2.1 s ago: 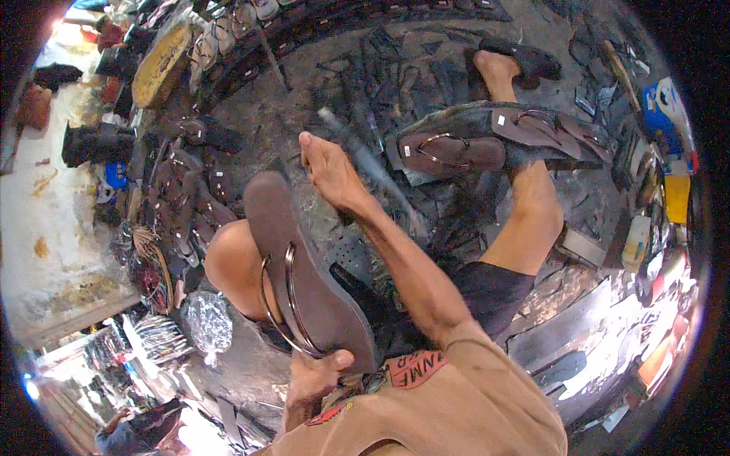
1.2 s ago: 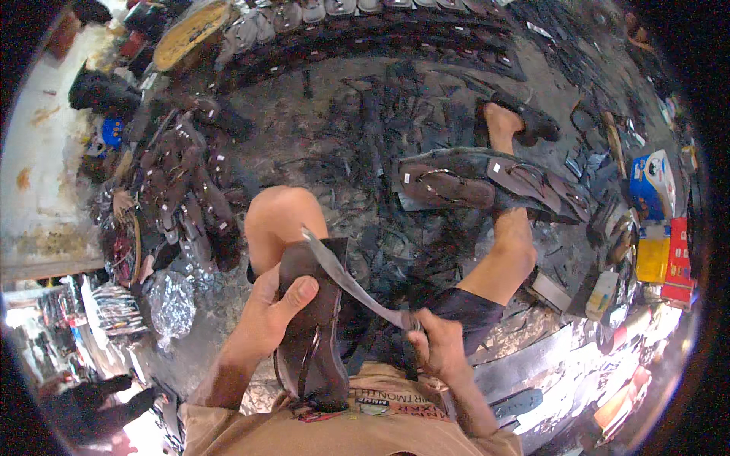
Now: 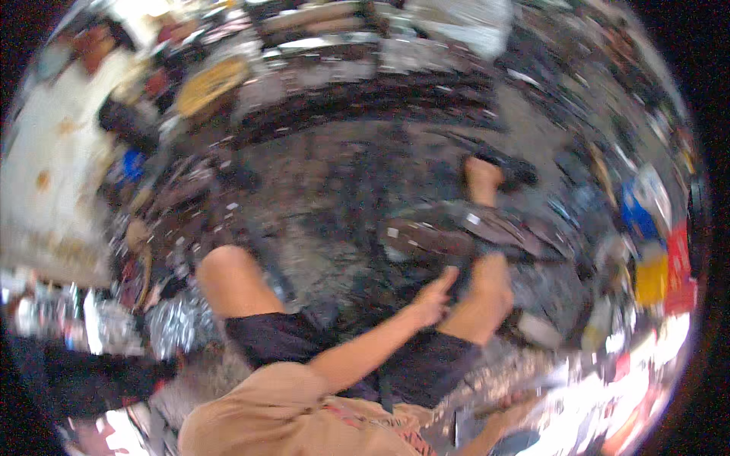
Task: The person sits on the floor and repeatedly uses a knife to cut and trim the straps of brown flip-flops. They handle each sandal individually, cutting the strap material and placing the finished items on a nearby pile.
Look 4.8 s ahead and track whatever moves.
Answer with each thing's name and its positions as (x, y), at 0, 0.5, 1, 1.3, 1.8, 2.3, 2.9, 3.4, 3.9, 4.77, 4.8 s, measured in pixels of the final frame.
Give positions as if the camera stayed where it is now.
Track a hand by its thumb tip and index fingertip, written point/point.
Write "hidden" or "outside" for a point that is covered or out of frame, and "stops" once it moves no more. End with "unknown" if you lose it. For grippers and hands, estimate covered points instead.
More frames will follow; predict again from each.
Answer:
long knife: (393, 266) (450, 269) (394, 255) (387, 235) (420, 177) (370, 325) (329, 282) (336, 207) (372, 196) (279, 234) (280, 228)
brown flip-flop: (425, 238) (346, 201) (354, 187) (352, 189) (312, 186) (307, 241) (311, 247) (303, 257) (301, 323) stops
brown flip-flop: (502, 229) (442, 211) (444, 206) (438, 208) (458, 217) stops
brown flip-flop: (550, 239) (507, 233) (502, 234) (498, 235) (519, 236) stops
left hand: (450, 271)/(456, 275) (373, 202)/(375, 212) (370, 194)/(374, 205) (367, 198)/(373, 207) (348, 242)/(328, 220) (306, 241)/(310, 246) (310, 264)/(308, 259) (297, 286)/(289, 274) (274, 272)/(274, 250) (285, 303)/(274, 280) (288, 297)/(274, 272)
right hand: (540, 382)/(534, 375) (426, 321)/(427, 326) (392, 268)/(396, 277) (387, 246)/(389, 254) (370, 232)/(363, 239) (387, 364)/(390, 357) (357, 315)/(365, 316) (340, 203)/(325, 236) (349, 303)/(359, 297) (323, 276)/(328, 278) (324, 258)/(327, 262)

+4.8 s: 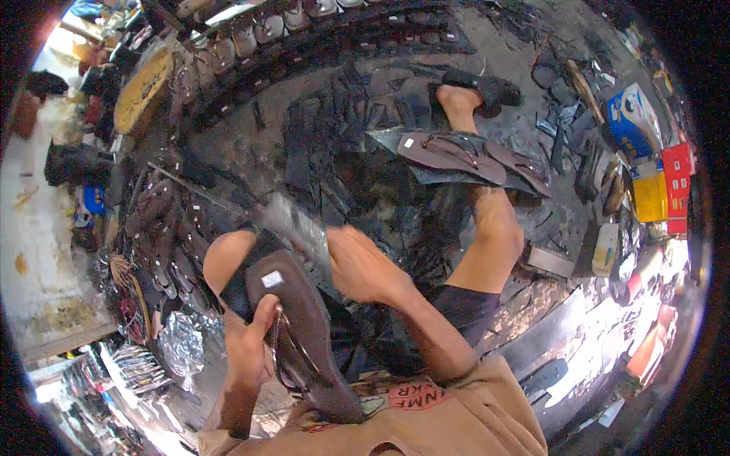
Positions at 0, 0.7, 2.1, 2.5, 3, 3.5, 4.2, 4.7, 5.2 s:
long knife: (245, 217) (376, 391) (390, 336) (340, 295) (255, 188) (309, 163) (336, 342) (583, 206) (577, 316)
brown flip-flop: (299, 333) (305, 415) (275, 273) (287, 285) (297, 304) (294, 327) (324, 389) (95, 274) hidden
left hand: (275, 299)/(253, 270) (312, 406)/(302, 370) (284, 278)/(297, 264) (324, 317)/(308, 290) (332, 352)/(322, 318) (282, 304)/(288, 280) (346, 386)/(335, 361) (63, 253)/(62, 243) (474, 171)/(449, 178)
right hand: (304, 237)/(310, 238) (431, 401)/(429, 387) (419, 369)/(424, 359) (381, 325)/(382, 307) (307, 231)/(316, 230) (321, 294)/(325, 267) (415, 359)/(422, 344) (564, 262)/(537, 265) (561, 333)/(540, 331)

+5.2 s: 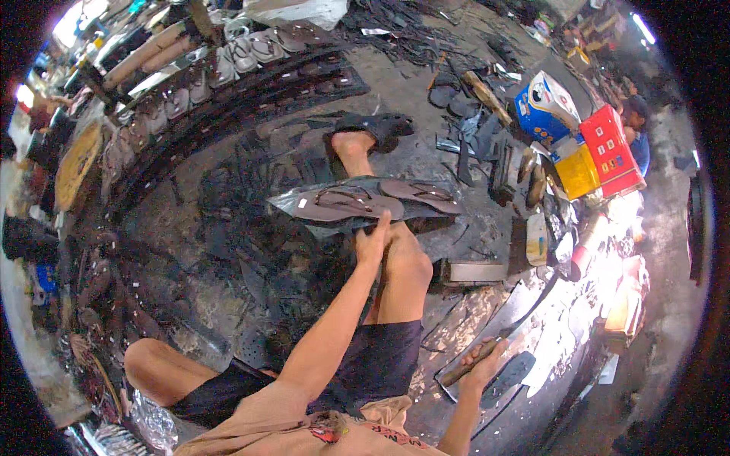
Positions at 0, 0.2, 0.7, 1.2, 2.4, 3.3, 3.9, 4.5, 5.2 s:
long knife: (521, 318) (508, 302) (314, 283) (310, 263) (298, 375) (208, 243) (244, 303) (226, 353) (300, 273)
brown flip-flop: (344, 204) (300, 193) (236, 217) (252, 213) (187, 307) (193, 323) (220, 402) (228, 392) (139, 343)
brown flip-flop: (420, 195) (390, 201) (328, 215) (351, 230) (322, 217) stops
left hand: (379, 216)/(361, 227) (326, 191)/(330, 202) (246, 205)/(251, 214) (265, 211)/(266, 212) (192, 317)/(203, 314) (217, 354)/(201, 336) (169, 360)/(182, 343) (192, 374)/(182, 361) (120, 343)/(113, 304)
right hand: (509, 338)/(486, 343) (494, 324)/(471, 330) (318, 318)/(325, 321) (309, 269)/(313, 274) (331, 400)/(337, 393) (213, 241)/(214, 267) (288, 372)/(284, 360) (272, 369)/(283, 361) (315, 309)/(306, 315)

